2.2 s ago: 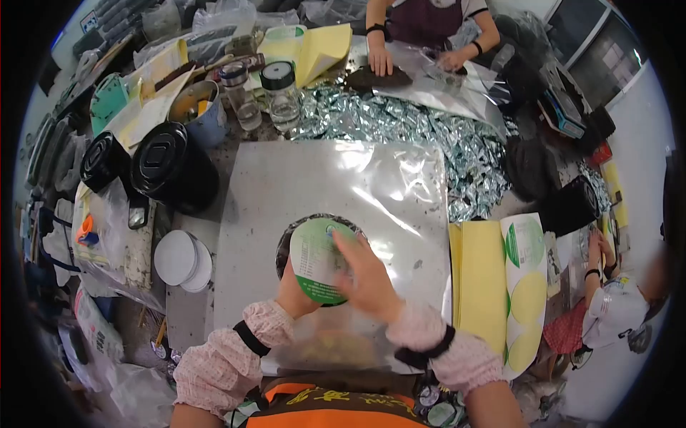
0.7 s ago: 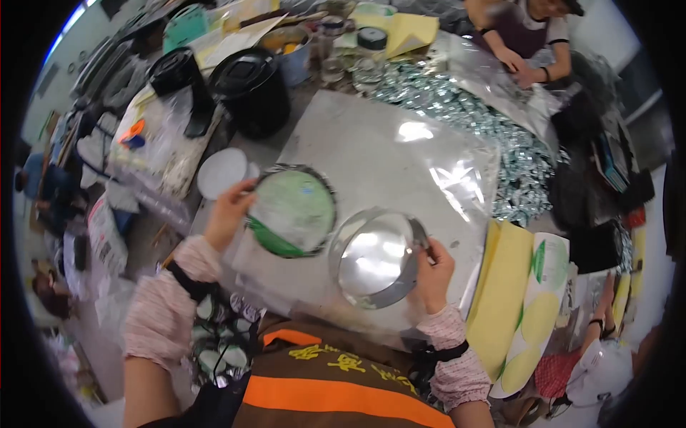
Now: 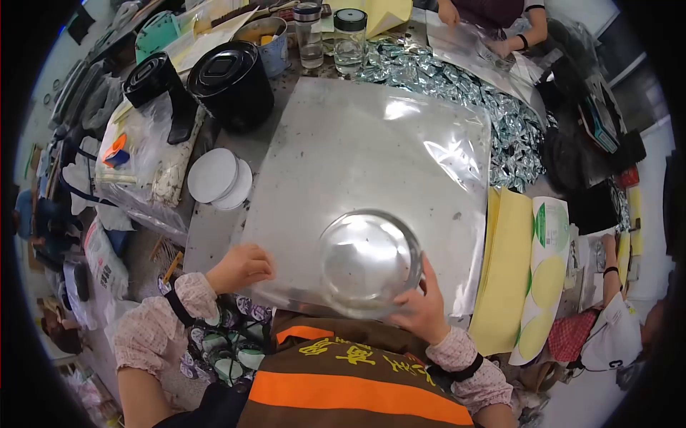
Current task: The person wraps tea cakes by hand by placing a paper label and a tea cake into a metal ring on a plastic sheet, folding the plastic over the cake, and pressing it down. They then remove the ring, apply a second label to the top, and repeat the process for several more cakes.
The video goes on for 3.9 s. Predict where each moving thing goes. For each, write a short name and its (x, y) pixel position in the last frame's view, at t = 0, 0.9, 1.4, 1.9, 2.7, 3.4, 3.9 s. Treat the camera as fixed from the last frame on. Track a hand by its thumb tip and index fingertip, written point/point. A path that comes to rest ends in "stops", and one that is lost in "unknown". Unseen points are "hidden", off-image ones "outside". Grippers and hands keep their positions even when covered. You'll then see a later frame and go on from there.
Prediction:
metal ring: (370, 263) (307, 270) (373, 190) stops
dark round tea cake: hidden hidden (573, 149) (564, 161) (508, 135) (382, 181) (382, 182)
dark round tea cake: hidden hidden hidden hidden hidden (509, 126) (500, 137)
left hand: (269, 284)/(266, 278) (274, 245)/(275, 247) (222, 192)/(219, 185) (227, 189)/(220, 187) (214, 188)/(210, 187) (229, 95)/(220, 92) (220, 90)/(220, 84)
right hand: (382, 318)/(394, 304) (347, 301)/(351, 284) (547, 229)/(545, 227) (569, 183)/(562, 189) (528, 158)/(534, 155) (422, 178)/(427, 163) (514, 154)/(530, 162)

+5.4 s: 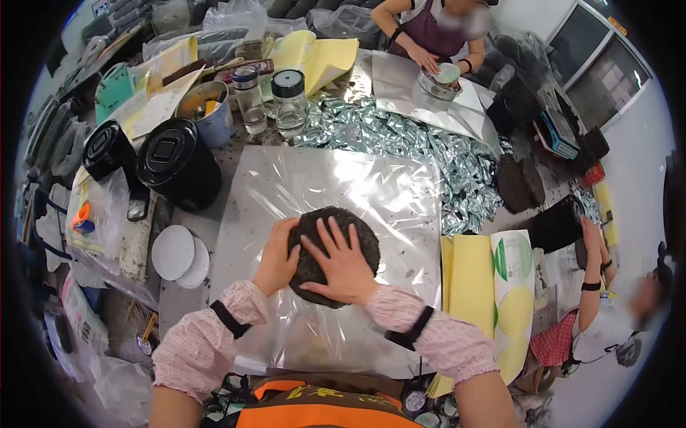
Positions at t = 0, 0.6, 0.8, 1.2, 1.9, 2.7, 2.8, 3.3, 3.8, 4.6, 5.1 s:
left hand: (297, 249)/(298, 222) (316, 263)/(324, 242) (246, 255)/(237, 248) (309, 305)/(301, 266) (320, 277)/(317, 264) (320, 263)/(316, 247) (320, 258)/(325, 244) (342, 276)/(342, 238) (338, 272)/(342, 239) stops

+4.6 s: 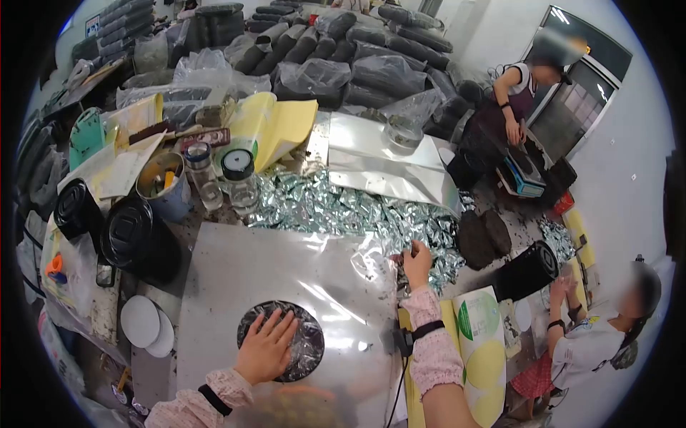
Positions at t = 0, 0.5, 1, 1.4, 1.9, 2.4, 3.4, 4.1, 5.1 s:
metal ring: (281, 341) (281, 341) (281, 341) (281, 341) (281, 341) (281, 341) (275, 345) (291, 369) (255, 380)
clear plastic sheet: (282, 340) (282, 340) (282, 340) (282, 340) (282, 340) (282, 340) (282, 340) (187, 361) hidden
dark round tea cake: (281, 340) (281, 340) (281, 340) (281, 340) (281, 340) (281, 340) (275, 344) (186, 362) hidden
small silver foil packet: (405, 254) (397, 255) (296, 342) (293, 342) (293, 342) hidden hidden hidden hidden
round green label: (478, 318) (478, 318) (478, 318) (479, 316) (529, 304) (286, 341) (275, 345) (184, 370) hidden
left hand: (289, 348)/(294, 321) (289, 351)/(293, 323) (291, 355)/(290, 324) (297, 355)/(295, 330) (304, 364)/(293, 332) (295, 359)/(296, 330) (302, 365)/(294, 331) (153, 356)/(152, 339) (207, 403)/(204, 401)
right hand: (406, 247)/(413, 241) (390, 261)/(395, 259) (299, 359)/(297, 351) (455, 325)/(463, 314) (548, 312)/(544, 308) (283, 382)/(299, 340) (290, 316)/(289, 309) (325, 360)/(323, 348) (276, 417)/(284, 404)

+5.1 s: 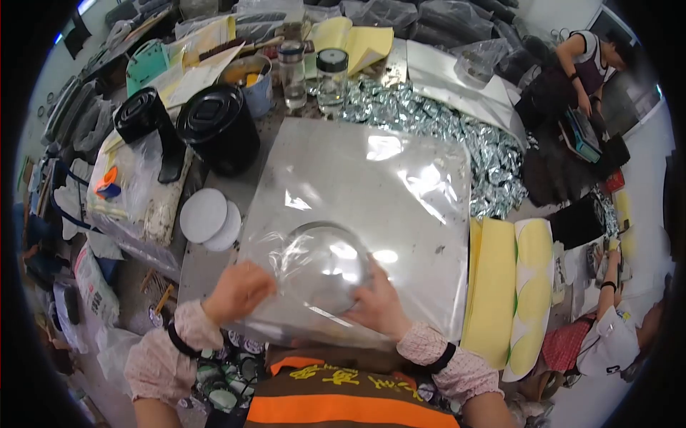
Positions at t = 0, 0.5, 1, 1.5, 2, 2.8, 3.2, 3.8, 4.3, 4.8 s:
metal ring: (327, 267) (371, 223) stops
clear plastic sheet: (348, 235) (361, 230) stops
white paper disc: (204, 215) (204, 215) (203, 208) (197, 213) (266, 185) hidden hidden hidden hidden hidden
dark round tea cake: hidden hidden (541, 175) (531, 157) (506, 172) (370, 219) (371, 217) (371, 217) hidden hidden
dark round tea cake: hidden hidden hidden hidden hidden (490, 159) (490, 159) (503, 168) (472, 180) (376, 213)
round black plastic tray: (209, 113) (209, 113) (209, 113) (209, 113) (209, 113) (209, 113) (214, 105) (385, 222) (369, 220) hidden
left hand: (270, 291)/(268, 288) (241, 247)/(243, 238) (211, 223)/(208, 222) (200, 227)/(198, 229) (273, 213)/(273, 213) (220, 140)/(214, 135) (212, 129)/(212, 126) (372, 272)/(373, 254) (379, 251)/(392, 220) (339, 209)/(340, 184)
right hand: (341, 313)/(354, 298) (382, 337)/(386, 312) (545, 204)/(549, 204) (540, 173)/(536, 177) (528, 186)/(531, 178) (390, 269)/(382, 248) (488, 183)/(506, 176) (513, 190)/(523, 187) (498, 199)/(498, 188) (387, 263)/(384, 226)

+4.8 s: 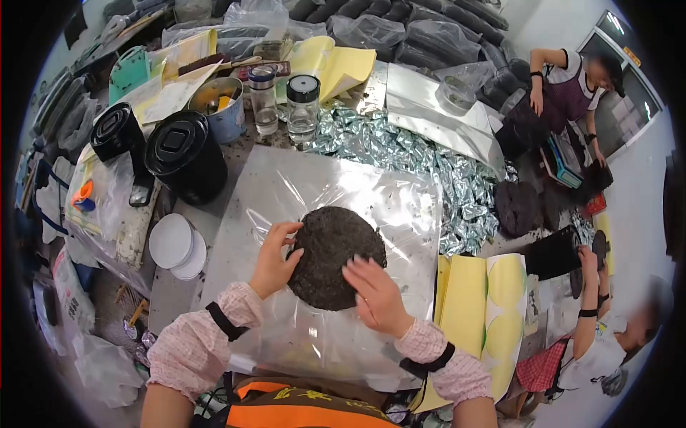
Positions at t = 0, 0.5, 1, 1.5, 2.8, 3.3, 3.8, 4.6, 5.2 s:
clear plastic sheet: (330, 259) (330, 259) (330, 259) (326, 264) (342, 247) (344, 249) (330, 268) stops
small silver foil packet: hidden hidden hidden hidden hidden hidden hidden (469, 228) (344, 281)
left hand: (300, 251)/(301, 226) (293, 248)/(294, 230) (298, 244)/(304, 210) (245, 254)/(245, 248) (323, 285)/(313, 252) (344, 283)/(338, 252) (334, 277)/(340, 247) (342, 286)/(345, 248) (341, 295)/(353, 254)
right hand: (346, 306)/(344, 272) (307, 285)/(314, 234) (308, 286)/(308, 243) (308, 287)/(302, 247) (346, 267)/(351, 240) (385, 227)/(381, 214) (342, 273)/(345, 267) (464, 230)/(471, 224) (382, 300)/(384, 288)

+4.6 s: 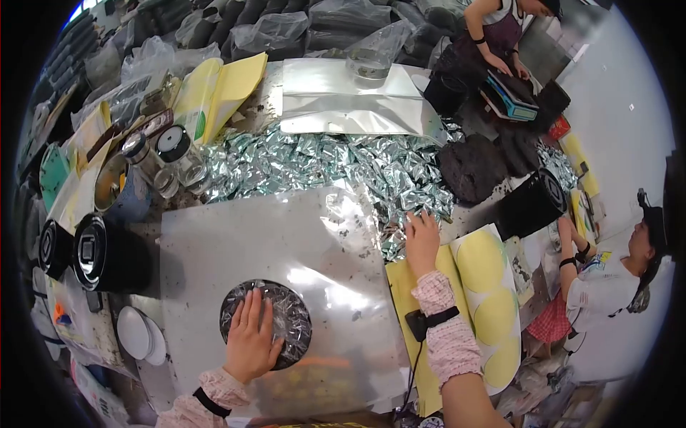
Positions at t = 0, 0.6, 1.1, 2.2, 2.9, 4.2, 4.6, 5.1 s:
small silver foil packet: (418, 214) (288, 328) (288, 328) (288, 328) (288, 328) hidden hidden hidden
round green label: hidden hidden hidden hidden (509, 367) (550, 379) (262, 334) (251, 331)
left hand: (280, 340)/(267, 302) (283, 349)/(275, 308) (270, 347)/(290, 331) (271, 346)/(288, 330) (270, 348)/(286, 330) (285, 347)/(280, 334) (283, 348)/(276, 316) (253, 340)/(240, 309)
right hand: (410, 224)/(417, 214) (320, 352)/(317, 339) (496, 301)/(513, 295) (470, 321)/(478, 305) (451, 336)/(468, 317) (548, 377)/(546, 374) (274, 368)/(272, 319) (244, 343)/(227, 310)

